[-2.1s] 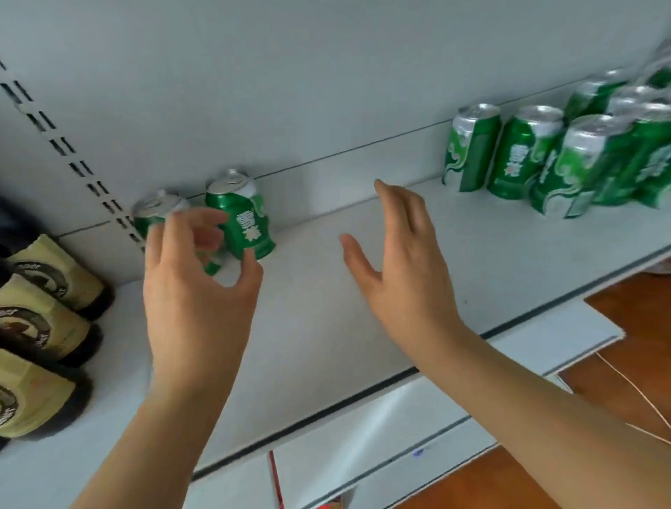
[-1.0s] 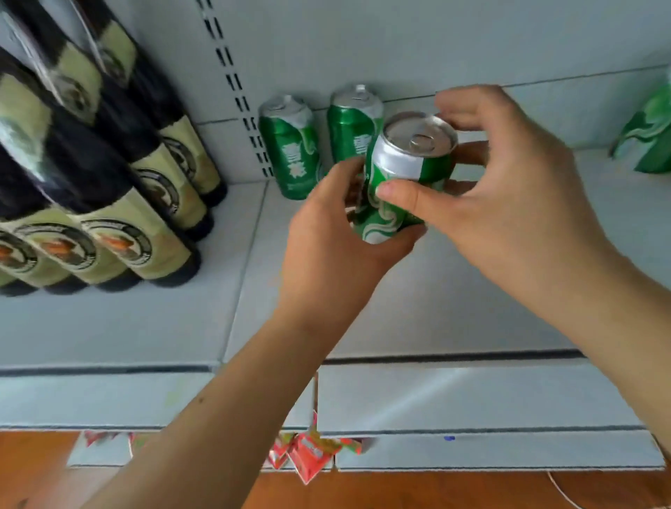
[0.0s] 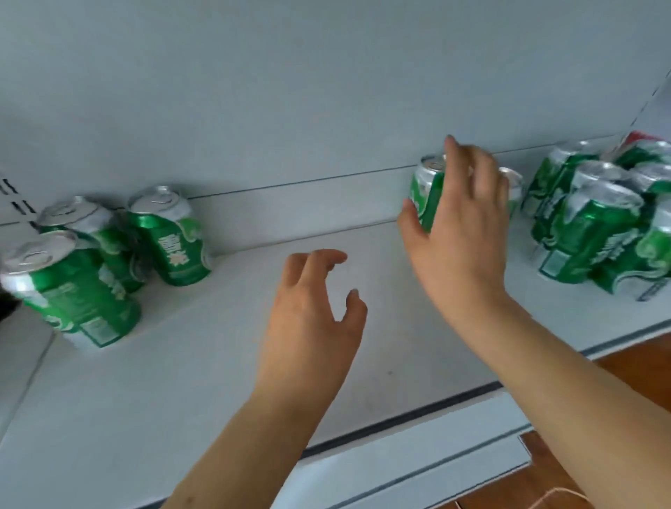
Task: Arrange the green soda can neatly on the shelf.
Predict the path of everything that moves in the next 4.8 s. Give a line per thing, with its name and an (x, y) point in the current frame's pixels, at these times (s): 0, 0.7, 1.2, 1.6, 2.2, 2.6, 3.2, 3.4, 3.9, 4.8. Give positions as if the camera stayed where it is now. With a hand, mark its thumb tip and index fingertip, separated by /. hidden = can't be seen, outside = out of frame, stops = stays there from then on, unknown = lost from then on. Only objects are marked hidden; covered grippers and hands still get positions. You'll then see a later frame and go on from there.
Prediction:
green soda can: (71, 291) (71, 291) (71, 291) (92, 277) (89, 278) (83, 280) (67, 284) stops
green soda can: (511, 189) (480, 228) (242, 280) (129, 299) (155, 274) (156, 273) (149, 272) stops
green soda can: (587, 231) (587, 231) (587, 231) (587, 231) (587, 231) (587, 231) (587, 231) (587, 231) (587, 225) (273, 301)
green soda can: (642, 255) (642, 255) (642, 255) (642, 255) (642, 255) (642, 255) (642, 255) (642, 255) (637, 243) (335, 237)
left hand: (353, 288)/(349, 252) (485, 273)/(449, 234) (213, 308)/(164, 277) (99, 319)/(45, 290) (122, 310)/(60, 292) (122, 322)/(58, 285) (168, 350)/(165, 322) (403, 361)/(416, 338) (615, 262)/(566, 217) (321, 333)/(270, 286)
right hand: (412, 196)/(455, 142) (453, 221)/(491, 184) (217, 288)/(245, 232) (112, 301)/(129, 253) (142, 303)/(179, 254) (150, 307)/(185, 263) (252, 259)/(278, 221) (492, 261)/(520, 224) (650, 246)/outside (310, 272)/(342, 212)

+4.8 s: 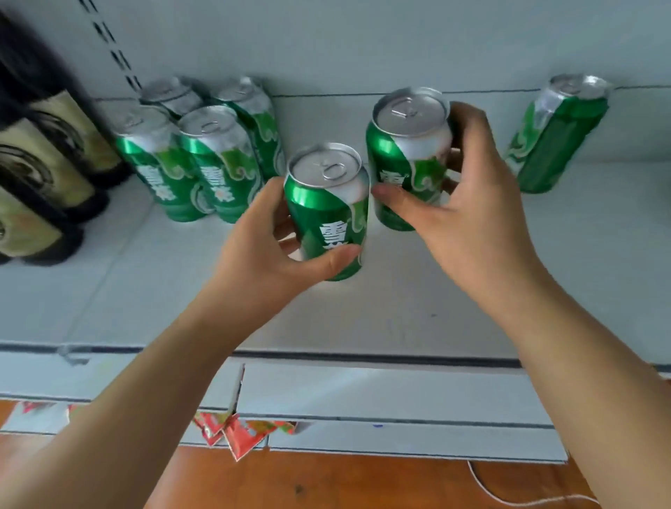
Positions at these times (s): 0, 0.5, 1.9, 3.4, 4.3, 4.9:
green soda can: (327, 211) (198, 220) (285, 147) stops
green soda can: (409, 157) (296, 133) (304, 105) stops
green soda can: outside outside outside hidden outside (456, 192)
green soda can: hidden hidden hidden hidden outside (581, 185)
left hand: (367, 252)/(327, 196) (213, 255)/(195, 203) (366, 231)/(382, 191) (221, 255)/(155, 200) outside (504, 234)/(454, 195)
right hand: (371, 188)/(426, 127) (281, 147)/(325, 117) (522, 154)/(617, 123) (320, 209)/(338, 170) outside (533, 208)/(598, 136)

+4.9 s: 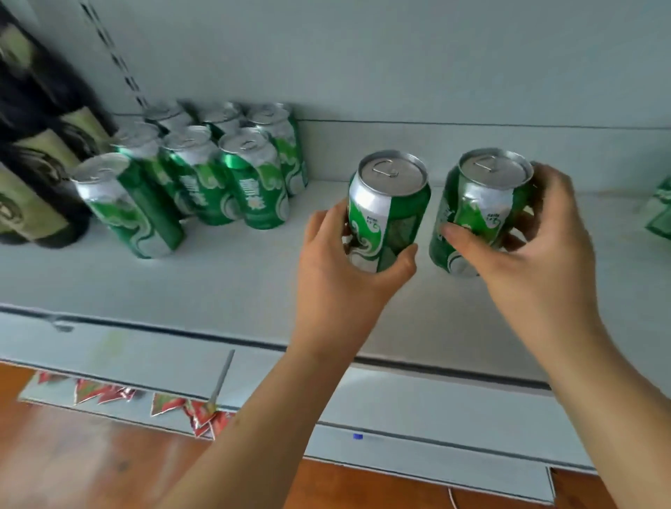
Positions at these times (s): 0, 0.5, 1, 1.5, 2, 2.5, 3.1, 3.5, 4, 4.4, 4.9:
green soda can: (129, 206) (129, 206) (117, 197) (115, 203) stops
green soda can: (385, 211) (178, 224) (175, 209) (155, 194) stops
green soda can: (480, 212) (243, 205) (241, 210) stops
green soda can: outside outside outside outside outside outside (573, 205) (314, 228) (316, 227) (310, 212) (310, 178)
green soda can: outside outside outside outside outside outside outside (352, 158) (326, 131) stops
left hand: (416, 250)/(380, 213) (214, 251)/(154, 217) (204, 238)/(73, 187) (203, 187)/(109, 129) outside outside (650, 252)/(587, 191) (355, 255)/(297, 216) (356, 258)/(275, 190) (227, 185)/(238, 150) (233, 155)/(244, 142)
right hand: (441, 229)/(501, 170) (221, 227)/(262, 173) (216, 242)/(271, 180) (287, 223)/(338, 155) outside outside (634, 250)/(664, 204) (333, 189)/(358, 158) (339, 138)/(342, 152) (285, 232)/(308, 197) (284, 196)/(325, 168)

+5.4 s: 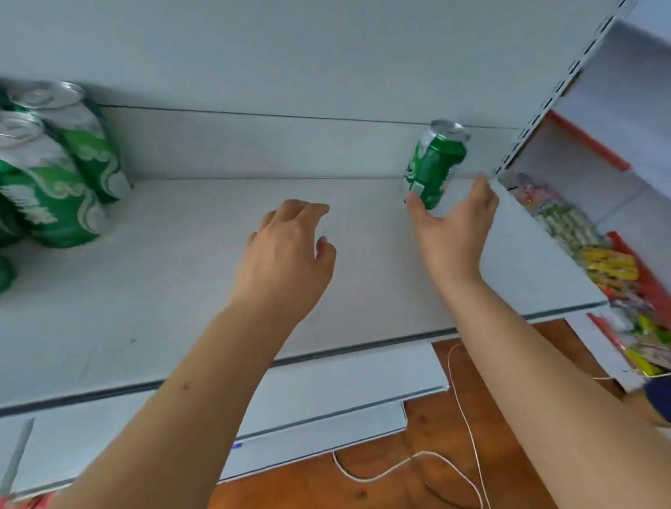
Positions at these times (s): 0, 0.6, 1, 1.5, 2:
green soda can: (435, 164) (292, 191) (14, 242) outside (10, 233)
left hand: (321, 237)/(324, 203) (138, 250)/(168, 176) outside outside outside
right hand: (408, 196)/(474, 176) (267, 205)/(309, 157) outside/(54, 202) outside/(36, 192) outside/(61, 233)

